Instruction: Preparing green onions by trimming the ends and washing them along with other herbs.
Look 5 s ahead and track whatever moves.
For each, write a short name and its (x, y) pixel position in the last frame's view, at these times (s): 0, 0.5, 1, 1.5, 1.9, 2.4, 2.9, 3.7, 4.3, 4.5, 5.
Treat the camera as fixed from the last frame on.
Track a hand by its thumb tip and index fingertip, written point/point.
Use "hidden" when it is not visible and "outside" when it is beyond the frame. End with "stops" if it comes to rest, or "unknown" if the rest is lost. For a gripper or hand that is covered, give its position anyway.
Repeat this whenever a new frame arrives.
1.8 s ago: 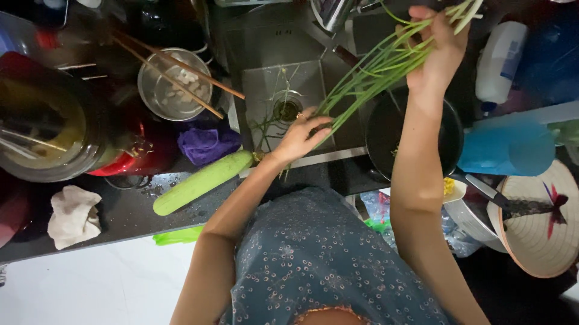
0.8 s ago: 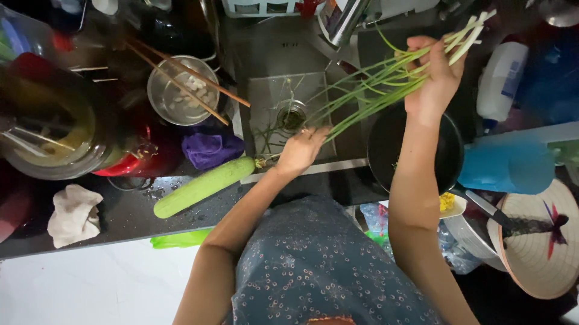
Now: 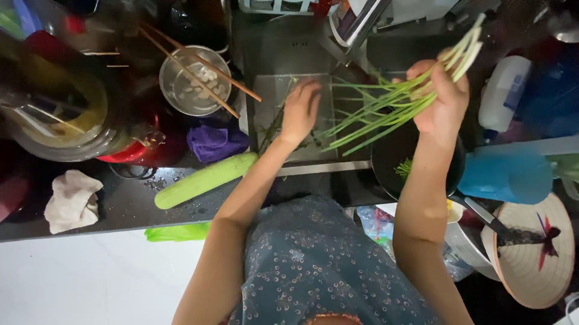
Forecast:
bunch of green onions: (412, 95) (396, 99) (404, 96) (404, 79) (381, 75) (324, 111) (325, 113) (327, 111) (324, 118) (322, 116) (325, 110)
left hand: (317, 100)/(317, 89) (316, 133)/(330, 127) (313, 148)/(319, 140) (309, 141)/(316, 130) (309, 123)/(299, 102) (323, 69)/(322, 69) (325, 81)/(330, 80) (320, 88)/(326, 78) (322, 83)/(330, 84) (314, 78)/(321, 86) (320, 68)/(326, 79)
right hand: (441, 69)/(441, 55) (449, 55)/(447, 51) (452, 56)/(451, 50) (455, 40)/(449, 40) (408, 44)/(411, 41) (323, 88)/(315, 85) (319, 99)/(315, 103) (327, 85)/(320, 87) (321, 97)/(314, 100) (318, 96)/(310, 89) (322, 99)/(319, 83)

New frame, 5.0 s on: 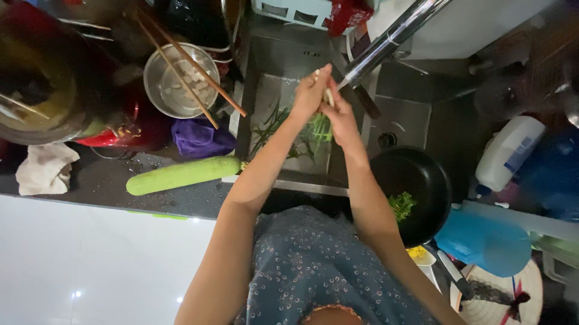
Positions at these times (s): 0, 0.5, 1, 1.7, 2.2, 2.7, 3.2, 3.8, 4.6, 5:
bunch of green onions: (323, 116) (318, 114) (328, 97) (326, 111) (320, 114) (333, 113) (330, 112) (328, 114) (338, 106) (329, 105)
left hand: (328, 71)/(331, 83) (338, 74)/(340, 86) (327, 102)/(331, 110) (325, 103)/(331, 114) (319, 108)/(325, 113) (318, 104)/(325, 101) (328, 75)/(335, 65) (327, 91)/(323, 60) (344, 115)/(343, 111) (321, 125)/(319, 119)
right hand: (322, 104)/(323, 86) (328, 95)/(323, 88) (328, 79)/(325, 77) (330, 86)/(319, 86) (323, 102)/(314, 99) (344, 82)/(332, 82) (340, 88)/(334, 87) (328, 79)/(326, 79) (349, 57)/(346, 73) (337, 62)/(337, 70)

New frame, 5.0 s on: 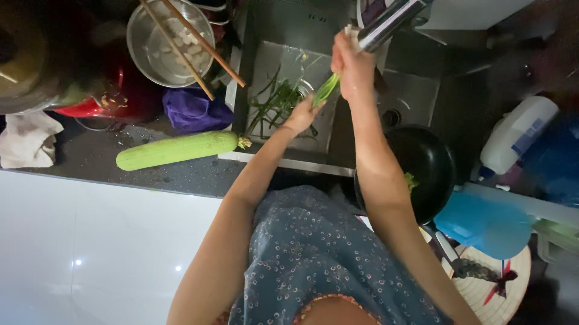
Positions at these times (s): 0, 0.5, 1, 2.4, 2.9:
bunch of green onions: (329, 84) (337, 90) (408, 68) (419, 177) (404, 178)
left hand: (320, 106)/(318, 100) (324, 117)/(312, 91) (309, 121)/(310, 111) (308, 141)/(304, 132) (300, 130)/(296, 125)
right hand: (340, 35)/(340, 44) (352, 50)/(348, 56) (455, 25)/(452, 24) (367, 197)/(388, 166) (380, 179)/(389, 151)

